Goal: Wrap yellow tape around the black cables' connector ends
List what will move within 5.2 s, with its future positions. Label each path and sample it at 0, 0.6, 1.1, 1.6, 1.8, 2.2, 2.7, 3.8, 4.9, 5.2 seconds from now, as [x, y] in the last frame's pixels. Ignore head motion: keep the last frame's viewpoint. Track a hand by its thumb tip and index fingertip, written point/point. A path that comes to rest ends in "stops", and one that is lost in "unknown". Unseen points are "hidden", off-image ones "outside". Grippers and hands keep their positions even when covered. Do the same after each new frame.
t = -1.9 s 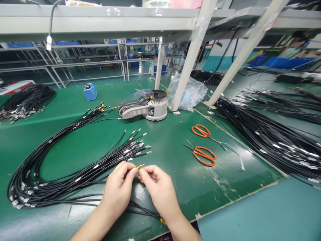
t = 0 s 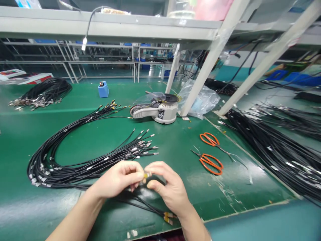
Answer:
black cable with metal connector: [144, 176] [151, 173] [161, 190] stops
black cable with metal connector: hidden hidden hidden [137, 160] [141, 162] [162, 178] [152, 161] [160, 168] [161, 166] [157, 165]
piece of yellow tape: [146, 176] [154, 174] [161, 191] [158, 191] stops
piece of yellow tape: hidden hidden hidden hidden hidden hidden [163, 106] [163, 169] [162, 167] [159, 168]
left hand: [146, 174]/[142, 183] [148, 177]/[155, 173] [155, 191]/[155, 199] [133, 160]/[137, 161] [142, 162]/[143, 164] [166, 177]/[162, 178] [155, 163]/[154, 161] [156, 171]/[163, 174] [153, 172]/[165, 167] [152, 167]/[157, 167]
right hand: [148, 181]/[145, 173] [159, 179]/[155, 179] [163, 194]/[162, 201] [172, 193]/[173, 207] [175, 182]/[175, 195] [181, 125]/[179, 126] [164, 99]/[163, 101] [162, 168]/[161, 174] [160, 167]/[160, 175] [162, 166]/[157, 169]

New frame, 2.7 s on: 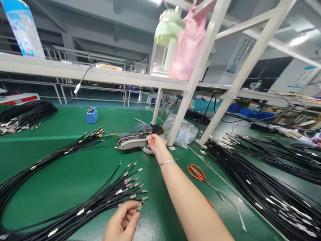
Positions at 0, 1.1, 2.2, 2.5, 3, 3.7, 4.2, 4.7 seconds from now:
black cable with metal connector: [138, 208] [147, 223] [148, 219] [143, 218] [143, 215] [142, 220] [141, 220] [142, 230]
piece of yellow tape: [150, 136] [151, 224] [149, 221] [146, 223] [145, 215] [143, 219] [143, 219] [144, 229]
left hand: [141, 212]/[141, 206] [142, 227]/[150, 231] [138, 230]/[153, 222] [138, 221]/[144, 220] [138, 222]/[144, 216] [144, 220]/[140, 230] [145, 219]/[138, 232] [145, 229]/outside
right hand: [151, 130]/[150, 131] [149, 224]/[149, 232] [147, 222]/[147, 233] [149, 221]/[143, 224] [150, 217]/[147, 221] [145, 224]/[145, 231] [145, 221]/[144, 231] [145, 230]/[147, 239]

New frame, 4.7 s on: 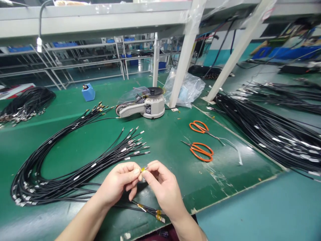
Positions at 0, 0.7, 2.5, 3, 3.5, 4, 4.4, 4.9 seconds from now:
black cable with metal connector: [141, 171] [150, 179] hidden [150, 201] stops
piece of yellow tape: [142, 170] [151, 178] hidden [156, 200] stops
piece of yellow tape: hidden hidden [147, 100] [139, 164] [137, 169] [138, 167] [137, 166] [134, 164]
left hand: [143, 169]/[141, 180] [150, 178]/[148, 187] unknown
right hand: [144, 171]/[146, 176] [156, 175]/[157, 179] [145, 93]/[146, 95] [139, 161]/[139, 166] [135, 167]/[137, 173] [136, 170]/[138, 174] [135, 169]/[137, 173] [132, 167]/[135, 171]

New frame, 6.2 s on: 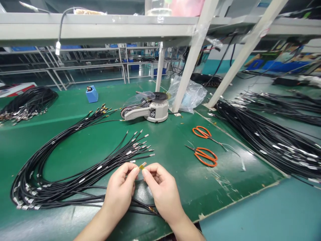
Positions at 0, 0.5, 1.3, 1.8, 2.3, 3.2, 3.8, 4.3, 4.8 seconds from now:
black cable with metal connector: [140, 167] [139, 167] [137, 168] [139, 178] [146, 178] hidden hidden hidden hidden
piece of yellow tape: [141, 167] [141, 166] [139, 166] [140, 177] [148, 177] hidden hidden hidden hidden
piece of yellow tape: hidden hidden hidden hidden hidden hidden [170, 96] [161, 116] [130, 172]
left hand: [139, 167]/[139, 175] [141, 166]/[137, 175] [140, 165]/[137, 175] [141, 175]/[139, 187] [149, 176]/[146, 185] [127, 163]/[131, 165] unknown
right hand: [144, 170]/[142, 174] [143, 168]/[142, 174] [142, 168]/[142, 175] [140, 175]/[142, 172] [152, 173]/[153, 177] [178, 165]/[177, 172] [171, 96]/[170, 98] [158, 114]/[156, 117] [131, 175]/[128, 170]

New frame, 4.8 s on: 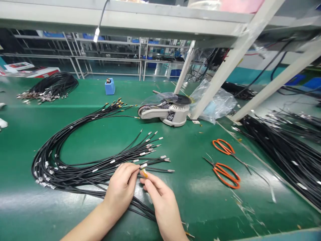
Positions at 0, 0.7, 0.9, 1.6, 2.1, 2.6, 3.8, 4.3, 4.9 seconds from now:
piece of yellow tape: [144, 174] [143, 173] [144, 172] [141, 168] [142, 170] [141, 172] [143, 173] stops
left hand: [136, 171]/[141, 169] [136, 172]/[143, 173] [136, 172]/[144, 171] [134, 171]/[142, 165] [135, 170]/[140, 171] [137, 170]/[139, 176] [137, 172]/[140, 173] [137, 173]/[141, 174] [135, 175]/[144, 176]
right hand: [146, 178]/[141, 171] [144, 180]/[141, 172] [144, 179]/[141, 171] [145, 181]/[141, 172] [142, 170]/[142, 175] [142, 172]/[141, 174] [142, 176]/[142, 180] stops

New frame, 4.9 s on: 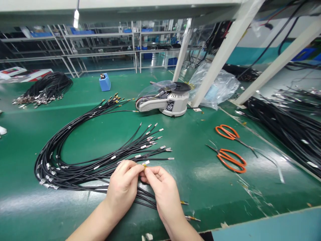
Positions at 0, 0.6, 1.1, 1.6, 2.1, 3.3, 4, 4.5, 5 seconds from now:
black cable with metal connector: [144, 164] [143, 162] [141, 166] [141, 166] [140, 167] [143, 176] [154, 190] hidden hidden
piece of yellow tape: [145, 166] [144, 164] [143, 165] [142, 165] [142, 165] [145, 176] hidden hidden hidden
left hand: [136, 169]/[146, 169] [138, 167]/[144, 163] [139, 165]/[140, 171] [141, 165]/[139, 171] [142, 166]/[139, 172] [144, 176]/[139, 183] [154, 179]/[156, 188] unknown
right hand: [145, 168]/[144, 172] [145, 166]/[143, 169] [143, 167]/[142, 168] [143, 167]/[142, 169] [142, 167]/[141, 169] [149, 174]/[147, 171] [160, 194]/[153, 196] [213, 88]/[204, 93] [204, 78]/[199, 81]

